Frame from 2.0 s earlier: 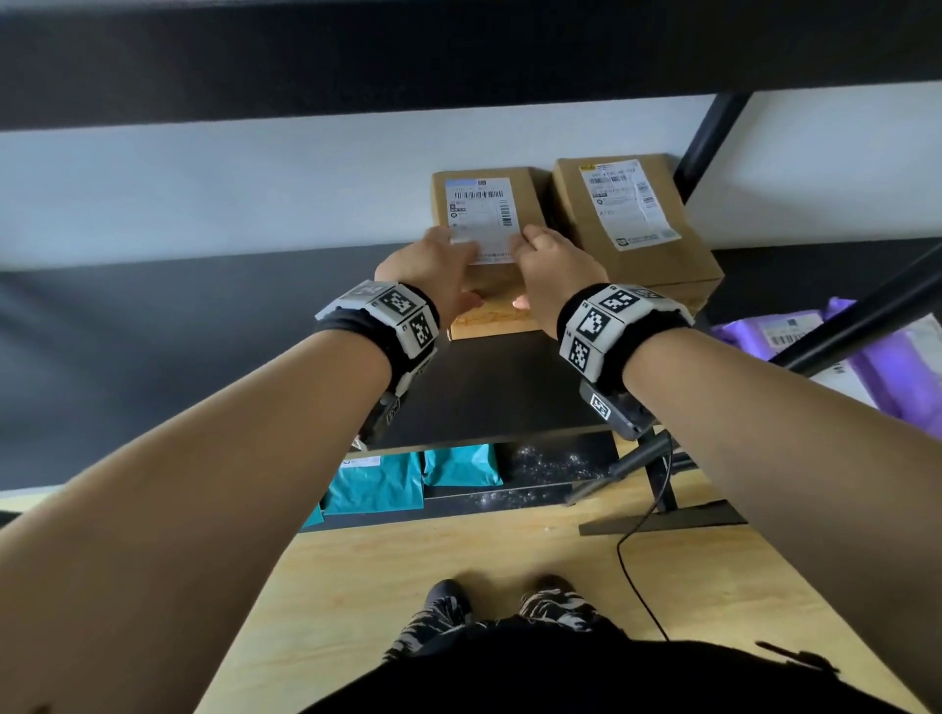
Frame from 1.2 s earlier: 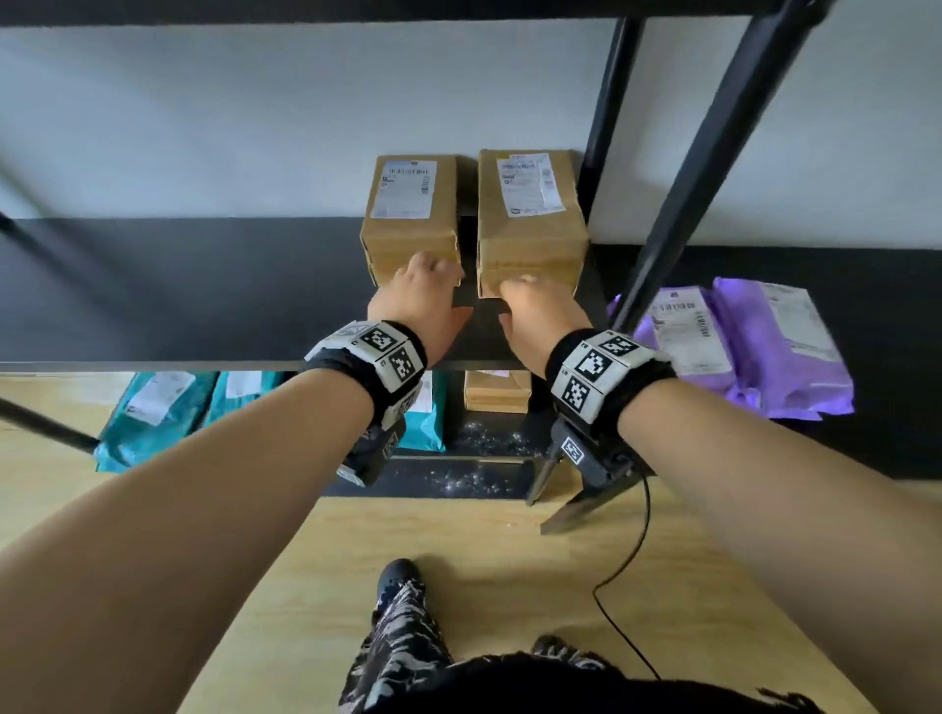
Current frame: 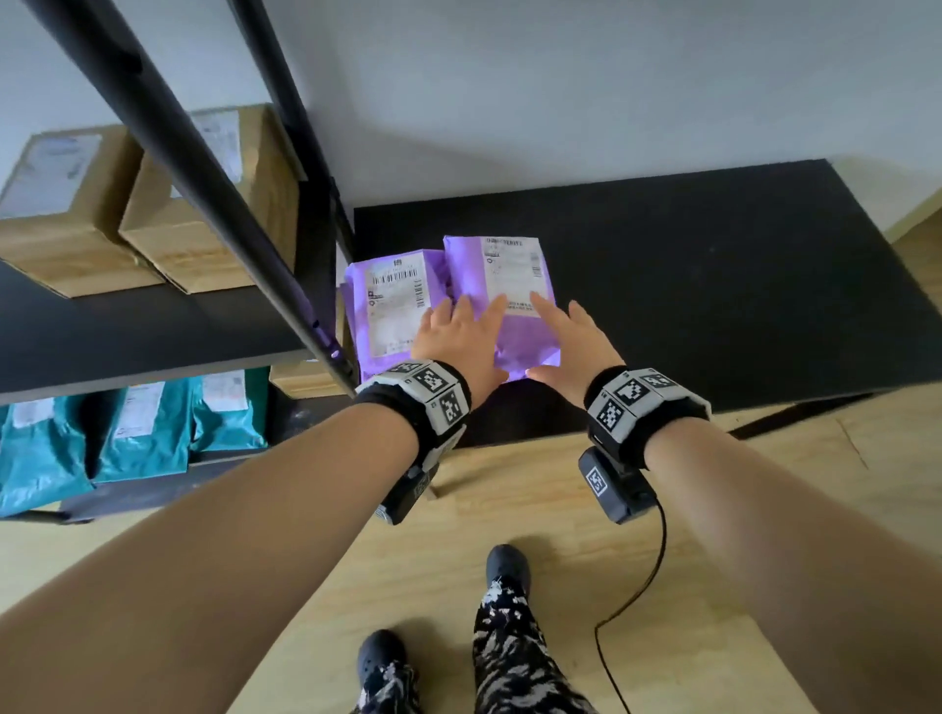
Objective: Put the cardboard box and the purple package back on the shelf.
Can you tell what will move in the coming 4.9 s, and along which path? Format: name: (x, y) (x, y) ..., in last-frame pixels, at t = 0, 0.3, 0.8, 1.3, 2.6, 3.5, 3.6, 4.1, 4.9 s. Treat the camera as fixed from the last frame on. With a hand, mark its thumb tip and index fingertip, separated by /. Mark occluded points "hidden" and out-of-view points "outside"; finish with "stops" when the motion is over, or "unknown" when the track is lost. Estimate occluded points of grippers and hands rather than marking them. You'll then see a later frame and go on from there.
thick purple package: (503, 294) (512, 294) (441, 363) outside outside outside outside stops
left hand: (501, 357)/(496, 287) (503, 354)/(506, 292) (411, 447)/(413, 365) outside outside outside outside outside (239, 415)/(265, 373)
right hand: (531, 366)/(535, 294) (537, 347)/(536, 294) (450, 456)/(458, 377) outside outside/(6, 248) outside outside outside (340, 407)/(329, 375)

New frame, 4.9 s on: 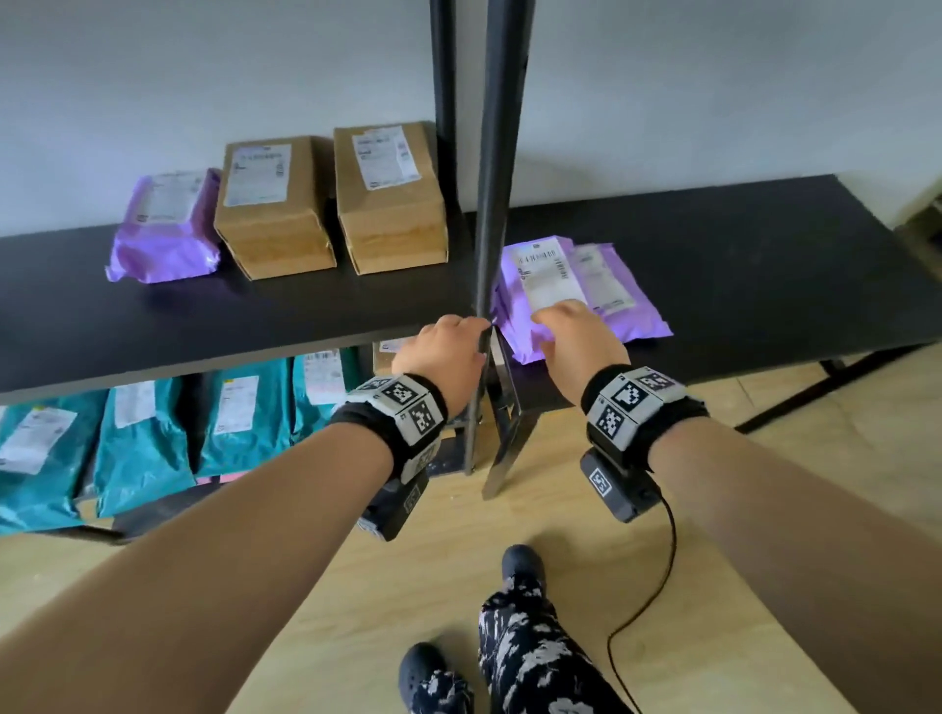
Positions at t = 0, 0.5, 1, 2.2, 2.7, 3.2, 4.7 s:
thick purple package: (539, 287) (533, 289) (547, 289) (88, 312) (46, 284) (75, 235) (59, 235)
left hand: (480, 346)/(487, 316) (554, 338)/(530, 282) (556, 337)/(545, 282) (69, 386)/(49, 329) outside/(14, 291) (21, 270)/(36, 235) (17, 254)/(34, 225)
right hand: (551, 341)/(532, 319) (571, 329)/(559, 279) (582, 331)/(571, 288) (105, 360)/(78, 320) (57, 316)/(33, 281) (78, 258)/(67, 229) (107, 254)/(90, 242)

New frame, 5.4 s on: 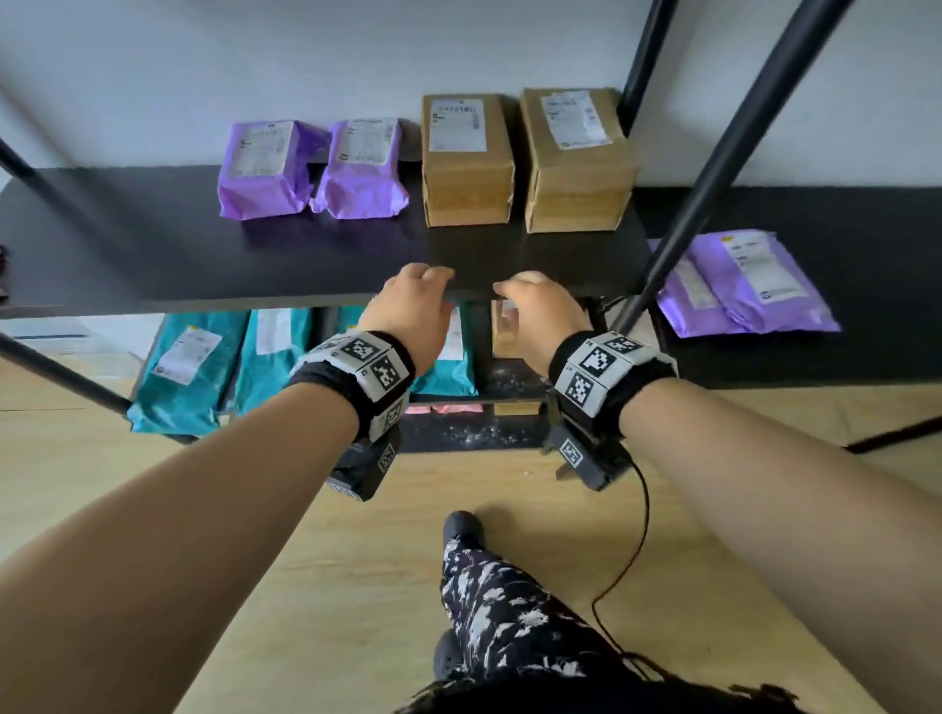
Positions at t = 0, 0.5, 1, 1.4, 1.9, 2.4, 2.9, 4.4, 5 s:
purple package with yellow-marked label: (765, 280) (765, 280) (765, 280) (757, 275) (766, 274) (799, 278) (847, 347) (126, 166) (145, 182)
flat purple package: (689, 291) (689, 291) (689, 291) (687, 269) (695, 269) (736, 267) (755, 343) (33, 191) (48, 187)
left hand: (445, 299)/(449, 266) (694, 332)/(699, 302) (736, 334)/(718, 280) (713, 328)/(700, 285) (705, 319)/(707, 293) (735, 316)/(748, 282) (741, 405)/(761, 354) (21, 232)/(45, 202) (15, 213)/(51, 202)
right hand: (518, 306)/(494, 278) (765, 336)/(740, 309) (763, 334)/(756, 282) (757, 328)/(741, 287) (769, 322)/(755, 288) (804, 317)/(794, 293) (849, 407)/(842, 363) (121, 211)/(124, 180) (123, 218)/(139, 200)

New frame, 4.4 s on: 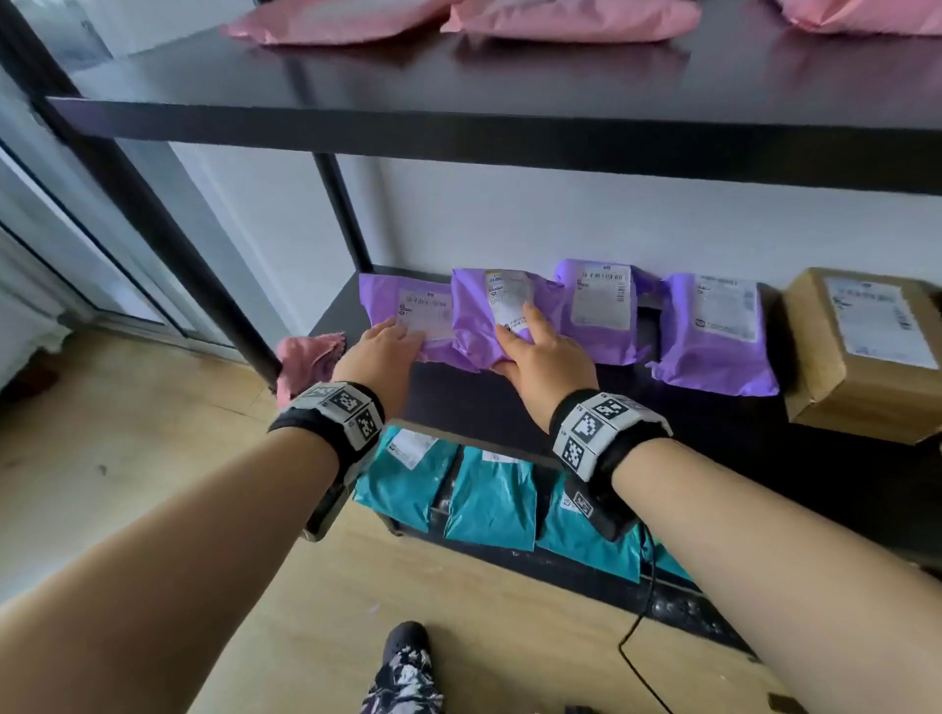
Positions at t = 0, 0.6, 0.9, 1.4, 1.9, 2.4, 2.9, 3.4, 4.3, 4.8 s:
purple package with yellow-marked label: (503, 312) (480, 306) (487, 310) stops
flat purple package: (412, 317) (396, 295) (398, 298) stops
left hand: (400, 359)/(420, 330) (371, 316)/(394, 307) (375, 331)/(398, 313) (405, 341)/(414, 317) (405, 333)/(414, 313) (405, 336)/(417, 314) (416, 344)/(426, 324) (416, 343)/(423, 321) (535, 339)/(538, 317) (607, 361)/(619, 321)
right hand: (496, 361)/(499, 326) (460, 342)/(473, 324) (462, 350)/(473, 329) (483, 348)/(474, 317) (467, 336)/(478, 312) (471, 340)/(476, 318) (448, 351)/(461, 324) (447, 350)/(470, 322) (605, 357)/(600, 309) (701, 388)/(700, 335)

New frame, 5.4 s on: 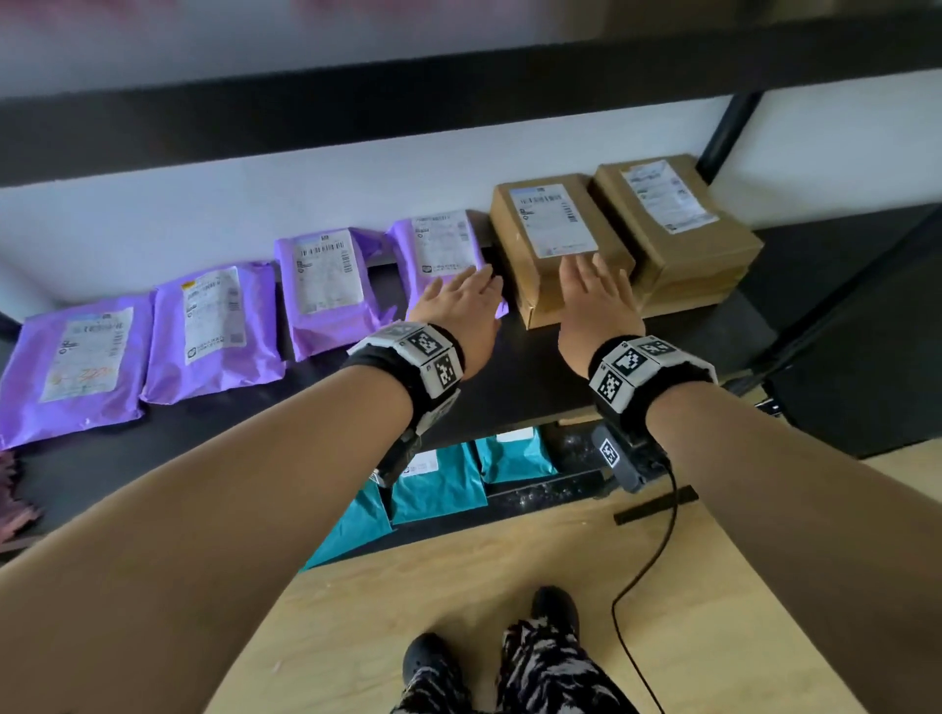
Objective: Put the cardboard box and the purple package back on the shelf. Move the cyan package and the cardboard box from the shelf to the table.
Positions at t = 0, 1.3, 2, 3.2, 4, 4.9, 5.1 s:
large cyan package: (203, 541) (203, 541) (203, 541) (203, 541) (224, 502) (222, 554) (240, 600)
left hand: (492, 311)/(496, 263) (574, 387)/(563, 331) (353, 607)/(343, 556) (191, 579)/(185, 556) (191, 500)/(190, 483) (189, 566)/(184, 551) (206, 603)/(203, 579)
right hand: (574, 315)/(568, 250) (653, 375)/(645, 305) (470, 548)/(436, 488) (268, 552)/(269, 511) (255, 501)/(260, 466) (283, 527)/(282, 505) (308, 567)/(313, 540)

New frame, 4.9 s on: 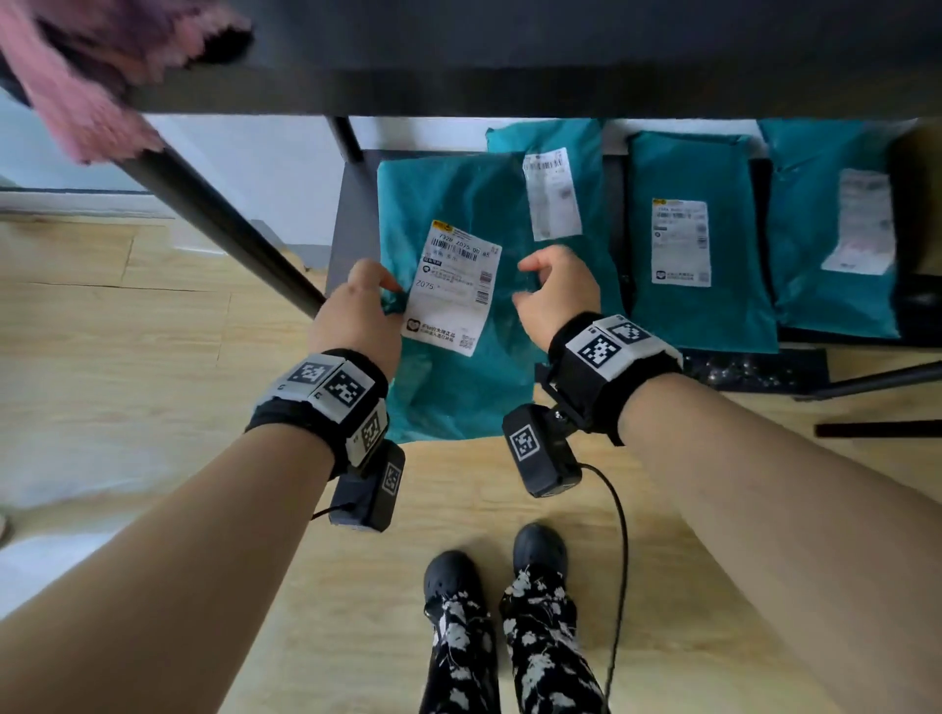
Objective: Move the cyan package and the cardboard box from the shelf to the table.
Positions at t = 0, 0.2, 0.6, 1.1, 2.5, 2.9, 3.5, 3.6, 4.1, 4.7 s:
large cyan package: (458, 294) (523, 356) (877, 543) hidden outside outside hidden hidden hidden hidden
left hand: (400, 302)/(391, 281) (454, 351)/(447, 316) (705, 456)/(726, 389) unknown
right hand: (524, 291)/(523, 261) (594, 349)/(599, 313) (919, 543)/outside outside outside outside outside outside outside/(923, 281) (602, 246)/(608, 219)

